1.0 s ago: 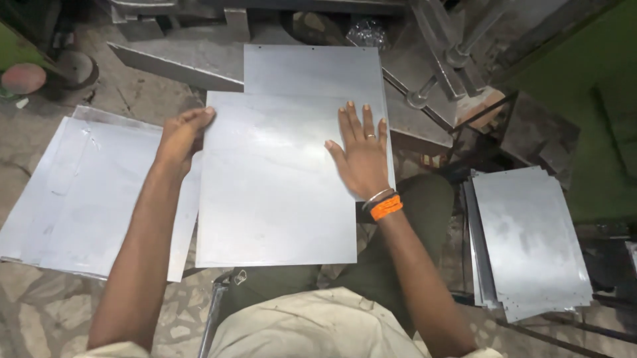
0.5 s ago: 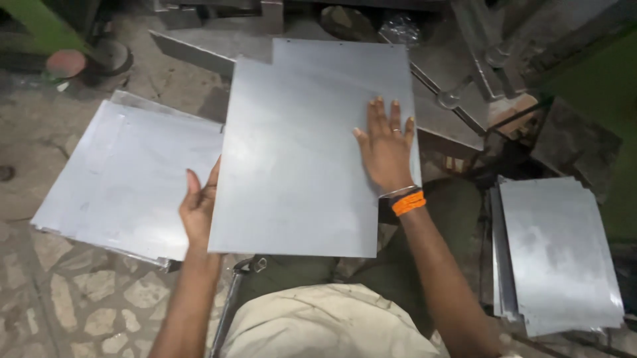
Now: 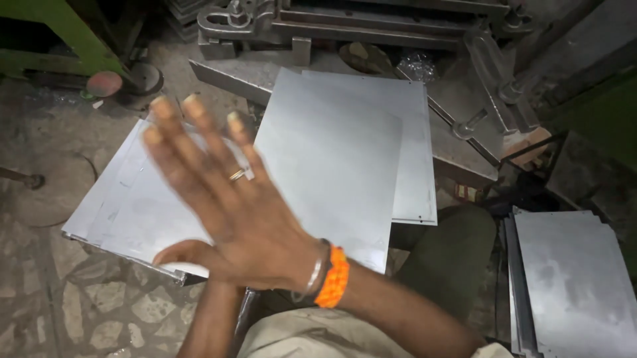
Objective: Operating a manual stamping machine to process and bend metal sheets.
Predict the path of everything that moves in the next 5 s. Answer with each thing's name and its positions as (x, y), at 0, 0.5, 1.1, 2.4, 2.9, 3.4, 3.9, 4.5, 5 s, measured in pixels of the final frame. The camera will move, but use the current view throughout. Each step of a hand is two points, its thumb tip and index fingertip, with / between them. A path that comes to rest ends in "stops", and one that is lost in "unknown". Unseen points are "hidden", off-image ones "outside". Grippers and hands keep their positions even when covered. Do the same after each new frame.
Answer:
plain rectangular metal sheet: (323, 169) (337, 155) (340, 149) (350, 178) (304, 201) (282, 192) (291, 204) (338, 184) (334, 186)
left hand: (198, 174)/(253, 161) (220, 176)/(243, 177) (229, 173)/(265, 192) (257, 127)/(240, 95) (232, 132)/(204, 122) (227, 131)/(209, 128) (233, 139)/(217, 128) (237, 109)/(221, 100) (240, 119)/(217, 98)
right hand: (166, 258)/(156, 142) (249, 168)/(257, 114) (260, 184)/(269, 113) (323, 123)/(355, 128) (300, 150)/(323, 151) (292, 142)/(296, 130) (258, 134)/(265, 129) (246, 103)/(250, 89) (255, 120)/(252, 116)

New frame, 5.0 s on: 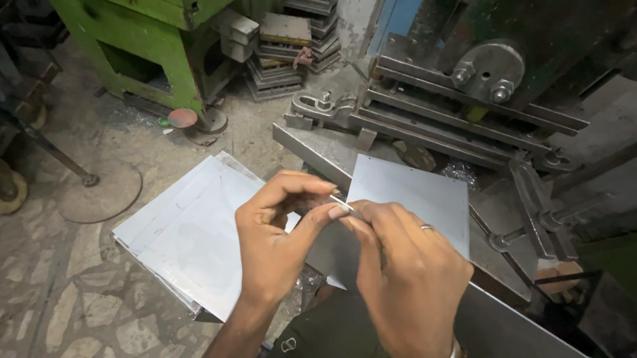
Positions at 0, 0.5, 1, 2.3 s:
plain rectangular metal sheet: (418, 293) (416, 297) (404, 300) (388, 268)
left hand: (341, 213)/(329, 193) (320, 213)/(331, 204) (320, 215)/(327, 209) (280, 199)/(276, 189)
right hand: (358, 219)/(358, 216) (353, 223)/(358, 221) (347, 230)/(356, 231) (515, 321)/(547, 266)

